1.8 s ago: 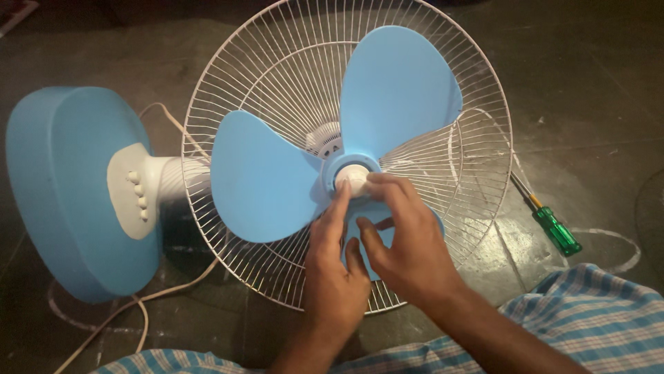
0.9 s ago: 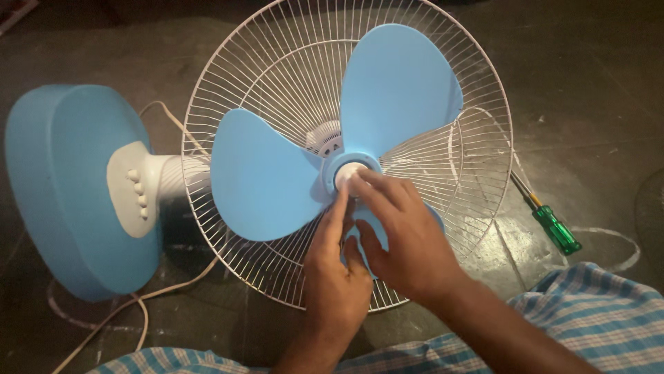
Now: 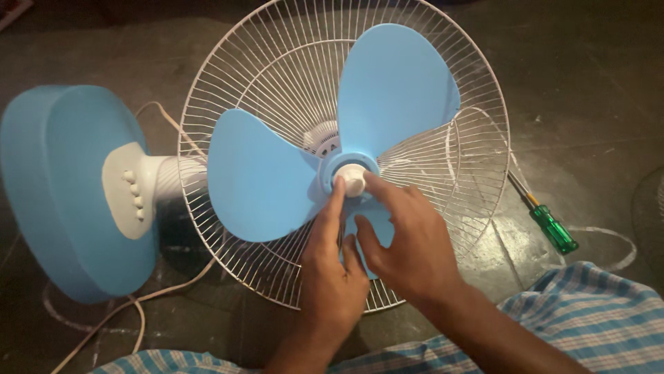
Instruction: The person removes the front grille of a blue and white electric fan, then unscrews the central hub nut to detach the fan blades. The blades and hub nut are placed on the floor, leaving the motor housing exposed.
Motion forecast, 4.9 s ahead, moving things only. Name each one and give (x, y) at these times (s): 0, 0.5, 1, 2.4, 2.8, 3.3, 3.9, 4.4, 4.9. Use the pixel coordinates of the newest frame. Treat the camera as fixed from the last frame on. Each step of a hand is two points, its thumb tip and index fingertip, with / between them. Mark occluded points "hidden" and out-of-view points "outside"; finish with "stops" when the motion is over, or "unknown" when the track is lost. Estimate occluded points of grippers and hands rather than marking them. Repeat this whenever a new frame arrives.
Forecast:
white plastic hub nut: (352, 180) (353, 179) (351, 184) (363, 192) (377, 199) (475, 157) (617, 146) (608, 189) (605, 190)
left hand: (353, 235)/(339, 177) (355, 234)/(339, 178) (349, 228)/(332, 176) (325, 212)/(339, 186) (343, 222)/(356, 186) (466, 178)/(472, 153) (622, 154)/(606, 147) (602, 193)/(594, 190) (591, 201)/(592, 197)
right hand: (361, 223)/(369, 176) (360, 226)/(363, 177) (360, 208)/(361, 197) (411, 199)/(396, 177) (432, 229)/(416, 185) (549, 154)/(523, 143) outside/(656, 139) (643, 185)/(630, 183) (642, 180)/(626, 184)

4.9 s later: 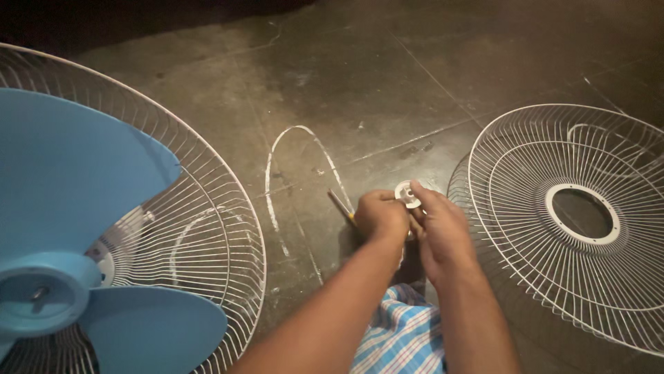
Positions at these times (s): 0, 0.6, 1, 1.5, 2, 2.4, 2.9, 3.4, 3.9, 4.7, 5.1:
blue three-blade fan propeller: (39, 296) (39, 296) (39, 296) (39, 296) (39, 296) (39, 296) (21, 296) (21, 289) (43, 288) (52, 287) (59, 288)
left hand: (400, 207)/(403, 201) (401, 204)/(390, 188) (374, 221)/(358, 194) (135, 329)/(138, 273) outside outside outside (18, 300)/outside (16, 307)/(20, 263) (39, 305)/(29, 262) (45, 305)/(34, 260)
right hand: (417, 187)/(411, 190) (412, 187)/(404, 194) (425, 199)/(422, 207) (311, 191)/(321, 186) (214, 224)/(145, 227) (152, 242)/(101, 249) (41, 287)/(93, 234) (24, 287)/(102, 246) (47, 303)/(131, 264) (72, 290)/(124, 259) (81, 286)/(127, 264)

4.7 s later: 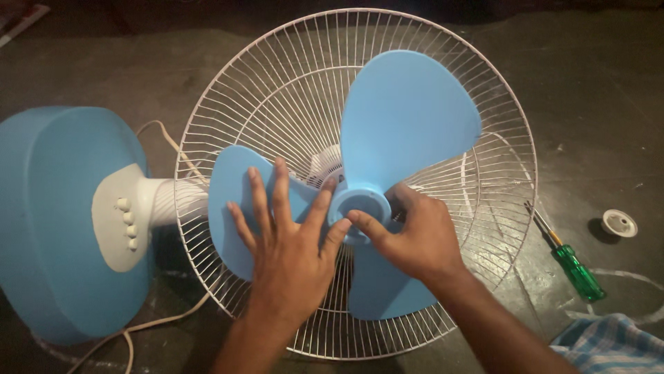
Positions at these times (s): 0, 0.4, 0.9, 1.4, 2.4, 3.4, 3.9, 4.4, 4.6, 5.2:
blue three-blade fan propeller: (359, 213) (361, 215) (357, 216) (350, 220) (351, 236) (350, 264) (358, 268) (361, 283) (371, 308) (368, 293)
left hand: (348, 224)/(332, 188) (348, 226)/(332, 188) (345, 226)/(326, 192) (337, 235)/(313, 196) (344, 235)/(315, 234) (349, 312)/(270, 204) (216, 316)/(144, 271) (205, 316)/(190, 269) (207, 317)/(196, 272) (179, 302)/(215, 273)
right hand: (353, 220)/(378, 208) (355, 219)/(381, 213) (350, 222)/(380, 211) (352, 226)/(374, 207) (354, 237)/(376, 220) (432, 259)/(424, 246) (451, 270)/(441, 266) (518, 215)/(512, 187) (512, 209)/(476, 197) (499, 208)/(472, 206)

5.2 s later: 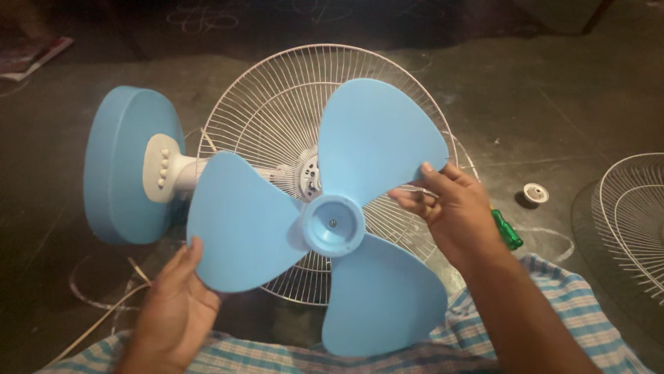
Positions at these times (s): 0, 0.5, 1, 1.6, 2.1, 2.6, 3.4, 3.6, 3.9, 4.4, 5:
blue three-blade fan propeller: (333, 224) (320, 205) (334, 194) (356, 198) (369, 201) (387, 206) (468, 171) (514, 166) (604, 179) outside outside
left hand: (193, 238)/(218, 226) (190, 243)/(205, 224) (266, 275)/(196, 203) (284, 276)/(231, 219) (300, 300)/(240, 211) (279, 227)/(245, 177) (330, 199)/(305, 163) (355, 191)/(332, 153) (406, 190)/(392, 151) (527, 184)/(520, 146) outside
right hand: (428, 164)/(412, 166) (367, 227)/(367, 227) (390, 210)/(389, 197) (439, 231)/(421, 199) (462, 225)/(432, 204) (478, 229)/(444, 205) (594, 217)/(578, 193) (635, 220)/(630, 196) outside outside outside

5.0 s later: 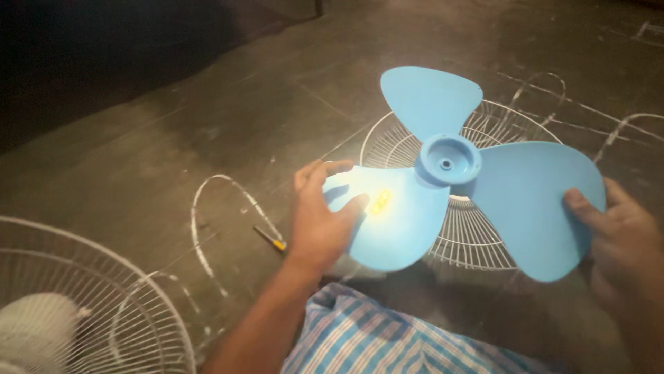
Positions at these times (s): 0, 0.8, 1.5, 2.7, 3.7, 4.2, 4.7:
blue three-blade fan propeller: (449, 161) (487, 163) (482, 177) (288, 214) stops
left hand: (364, 197)/(347, 163) (432, 203)/(414, 179) (438, 225)/(402, 178) outside outside outside outside
right hand: (571, 193)/(568, 176) (575, 184)/(596, 177) (523, 200)/(554, 174) (204, 198)/(238, 160) (120, 272)/(96, 283) (117, 276)/(111, 278) outside

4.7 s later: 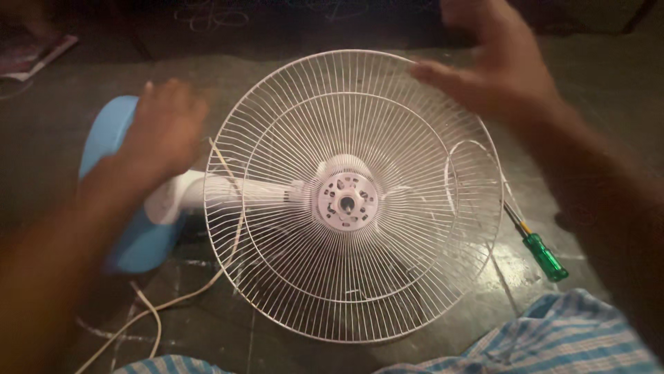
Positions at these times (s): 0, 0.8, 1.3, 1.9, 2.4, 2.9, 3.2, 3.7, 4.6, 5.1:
blue and white fan body with rear grille: (308, 195) (315, 187) (305, 161) (315, 193) (313, 201) (317, 206) (317, 207) (320, 209) (310, 197) (303, 196)
left hand: (197, 145)/(208, 102) (227, 198)/(241, 174) (215, 192)/(201, 150) (219, 195)/(225, 158) (226, 207)/(224, 158) (233, 211)/(234, 152) (216, 213)/(235, 149) (229, 215)/(233, 170) (234, 219)/(226, 184) (241, 251)/(218, 233)
right hand: (413, 75)/(444, 10) (400, 60)/(403, 58) (456, 178)/(462, 167) (415, 297)/(403, 264) (394, 290)/(383, 259) (418, 285)/(401, 245) (408, 268)/(400, 241) (399, 255)/(398, 229) (376, 291)/(408, 210) (378, 277)/(406, 220)

